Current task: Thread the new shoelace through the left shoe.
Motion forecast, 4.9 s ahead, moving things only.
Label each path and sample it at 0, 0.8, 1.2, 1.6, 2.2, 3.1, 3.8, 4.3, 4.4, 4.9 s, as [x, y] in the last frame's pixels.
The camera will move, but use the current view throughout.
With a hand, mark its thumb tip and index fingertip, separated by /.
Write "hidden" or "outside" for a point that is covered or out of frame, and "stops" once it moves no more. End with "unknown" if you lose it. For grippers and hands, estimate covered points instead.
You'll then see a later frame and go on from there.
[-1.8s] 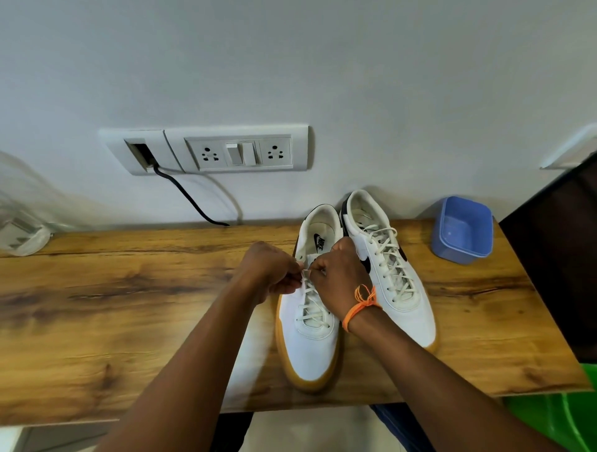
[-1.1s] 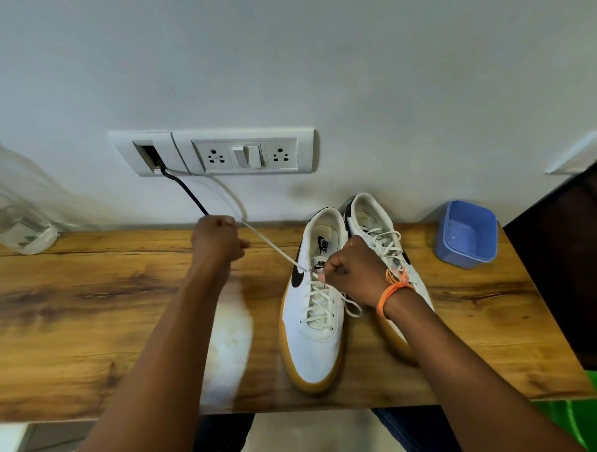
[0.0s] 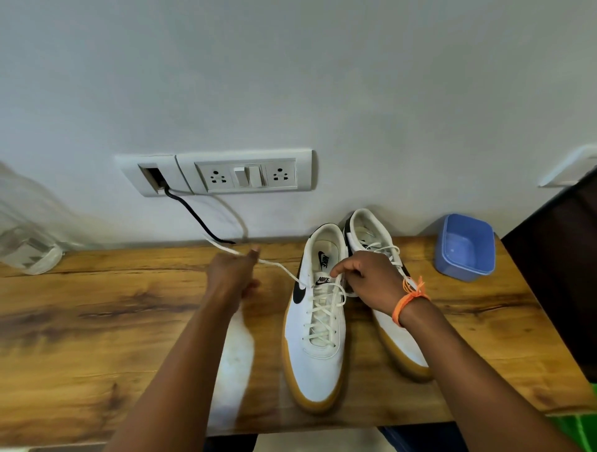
white sneaker with gum sole: [316, 319] [316, 319] [320, 315] [333, 340] [317, 336] stops
white shoelace: [319, 296] [320, 298] [322, 295] [335, 318] [359, 279] [324, 308] [326, 300] [322, 304] [323, 302] [323, 314]
left hand: [256, 245]/[254, 266] [290, 267]/[293, 290] [314, 303]/[301, 318] [323, 335]/[311, 347] [370, 291]/[380, 302] [322, 280]/[315, 285] [319, 282]/[321, 275] [318, 277]/[309, 265] [315, 274]/[304, 270] [316, 304]/[311, 313]
right hand: [351, 273]/[330, 276] [344, 283]/[336, 260] [360, 290]/[354, 282] [388, 296]/[374, 292] [361, 261]/[349, 249] [324, 297]/[312, 271] [336, 289]/[325, 285] [320, 281]/[313, 275] [325, 278]/[323, 276] [322, 300]/[322, 298]

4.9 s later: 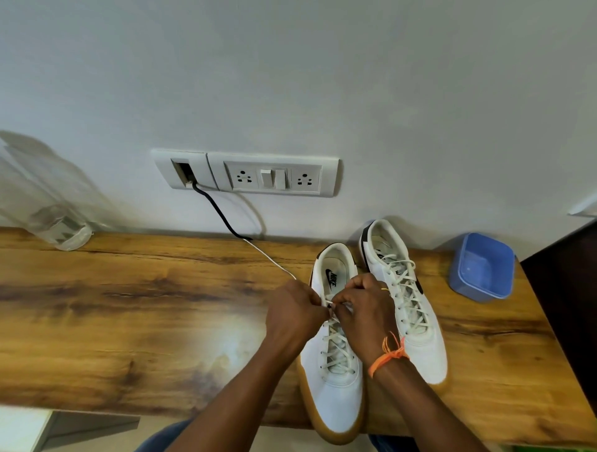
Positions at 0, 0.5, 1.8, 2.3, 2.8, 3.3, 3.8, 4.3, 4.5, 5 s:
white shoelace: [334, 322] [332, 321] [331, 308] [337, 312] [333, 313] [335, 315] [327, 310] [331, 308] stops
left hand: [328, 311]/[322, 318] [324, 313]/[321, 319] [261, 258]/[262, 266] [325, 299]/[313, 316] [273, 253]/[274, 263] [302, 287]/[300, 296] [313, 288]/[320, 273] [317, 268]/[320, 269] [296, 266]/[300, 274] [290, 284]/[284, 286]
right hand: [333, 307]/[334, 305] [329, 303]/[329, 301] [365, 291]/[341, 287] [357, 300]/[340, 287] [342, 305]/[340, 297] [341, 315]/[342, 297] [324, 289]/[323, 272] [334, 275]/[330, 271] [358, 288]/[356, 286] [362, 294]/[353, 290]

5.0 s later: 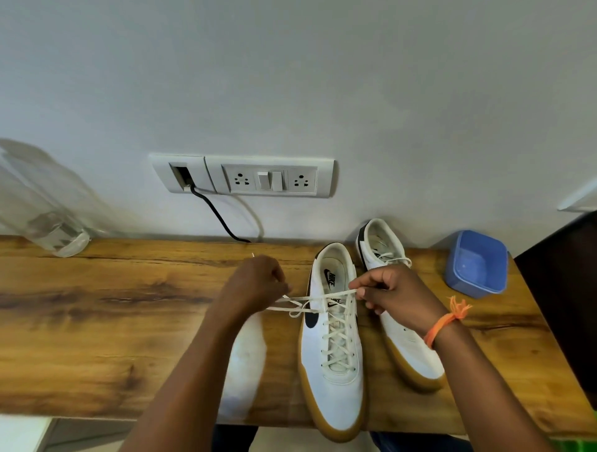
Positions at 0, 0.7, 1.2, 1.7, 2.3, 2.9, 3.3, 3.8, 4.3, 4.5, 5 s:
white shoelace: [330, 303] [338, 306] [338, 315] [341, 317] [343, 314] [351, 305] [347, 305] [348, 301] [344, 296] [342, 301] [338, 304]
left hand: [289, 284]/[283, 286] [348, 286]/[346, 283] [334, 285]/[337, 293] [341, 301]/[344, 302] [345, 301]/[339, 307] [343, 310]/[334, 306] [333, 319]/[322, 285] [327, 239]/[336, 233] [332, 271]/[356, 262] [335, 266]/[349, 266] [331, 265]/[344, 267]
right hand: [360, 292]/[351, 288] [353, 285]/[346, 282] [363, 298]/[359, 293] [361, 304]/[352, 299] [400, 274]/[399, 284] [527, 239]/[529, 234] [486, 234]/[488, 233] [395, 250]/[393, 248] [368, 256]/[368, 257] [352, 276]/[353, 280] [335, 281]/[337, 281]

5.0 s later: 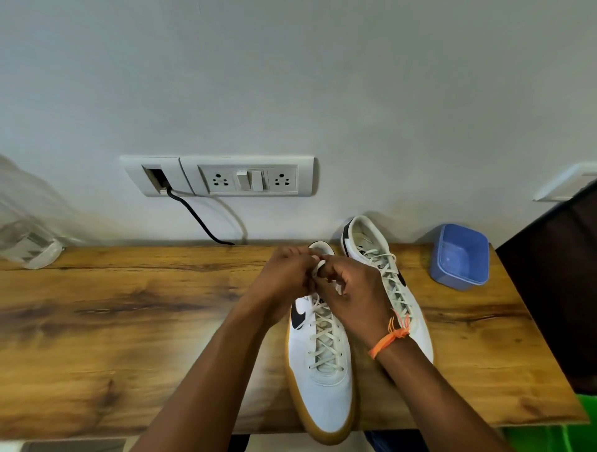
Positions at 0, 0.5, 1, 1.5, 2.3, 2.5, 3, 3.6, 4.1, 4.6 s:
white shoelace: [322, 304] [319, 300] [312, 305] [322, 288] [324, 289] [327, 293] [324, 300] [336, 313] stops
left hand: [314, 264]/[327, 265] [319, 260]/[318, 235] [284, 201]/[323, 229] [322, 241]/[321, 230] [314, 249]/[320, 242] [320, 248]/[323, 246] [305, 267]/[312, 269] [296, 273]/[310, 264] [318, 283]/[313, 278] [332, 281]/[299, 292]
right hand: [318, 280]/[321, 280] [330, 260]/[335, 266] [303, 260]/[308, 240] [350, 236]/[349, 217] [338, 252]/[341, 243] [336, 250]/[338, 244] [324, 275]/[317, 275] [343, 258]/[325, 255] [357, 246]/[348, 239] [370, 329]/[403, 286]

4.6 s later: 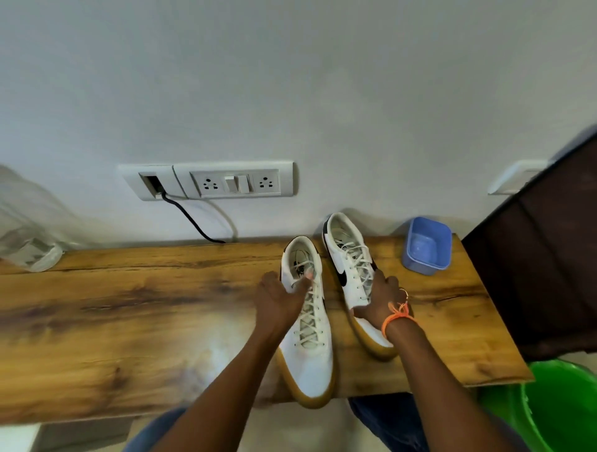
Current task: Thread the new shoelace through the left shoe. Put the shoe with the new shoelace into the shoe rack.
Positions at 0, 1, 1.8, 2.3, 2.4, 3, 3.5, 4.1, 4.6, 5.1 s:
white sneaker with gum sole: [307, 322] [302, 295] [300, 294] [328, 301] [329, 302] [350, 314] [358, 314] [408, 343] [383, 268] outside
white sneaker with gum sole: [357, 280] [320, 360] [289, 384] [295, 396] [297, 402] [307, 404] [330, 404] hidden [366, 265] hidden
left hand: [312, 271]/[284, 282] [302, 357]/[290, 274] [282, 344]/[250, 342] [281, 333]/[268, 309] [277, 339]/[267, 327] [293, 378]/[289, 346] [293, 369]/[290, 336] [349, 430]/[314, 338] [347, 348]/[316, 286] outside/[488, 241]
right hand: [348, 313]/[378, 274] [355, 287]/[333, 254] [336, 342]/[350, 323] [337, 364]/[356, 356] [342, 368]/[352, 348] [321, 425]/[322, 389] [322, 412]/[323, 383] [357, 427]/[380, 414] [358, 339]/[370, 330] outside

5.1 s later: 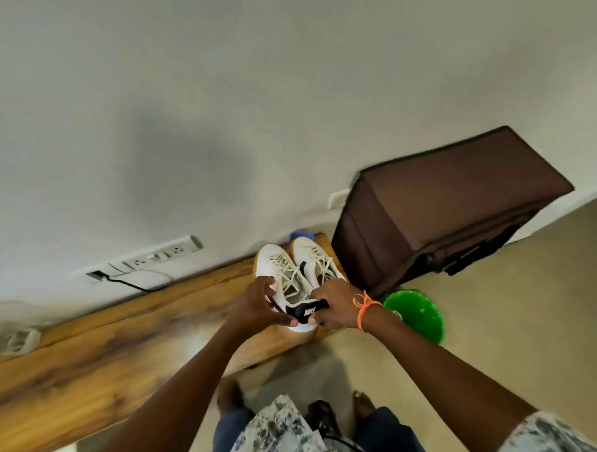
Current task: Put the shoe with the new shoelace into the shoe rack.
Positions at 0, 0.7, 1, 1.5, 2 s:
white sneaker with gum sole: [318, 267] [512, 318] [496, 284] [445, 263] [434, 259]
white sneaker with gum sole: [285, 284] [479, 331] [460, 295] [428, 278] [415, 272]
left hand: [298, 327]/[274, 285] [501, 370]/[464, 325] [482, 335]/[456, 307] [435, 298]/[420, 277] [419, 288]/[404, 271]
right hand: [311, 320]/[325, 311] [516, 370]/[514, 360] [492, 327]/[483, 317] [445, 296]/[439, 288] [428, 282]/[422, 274]

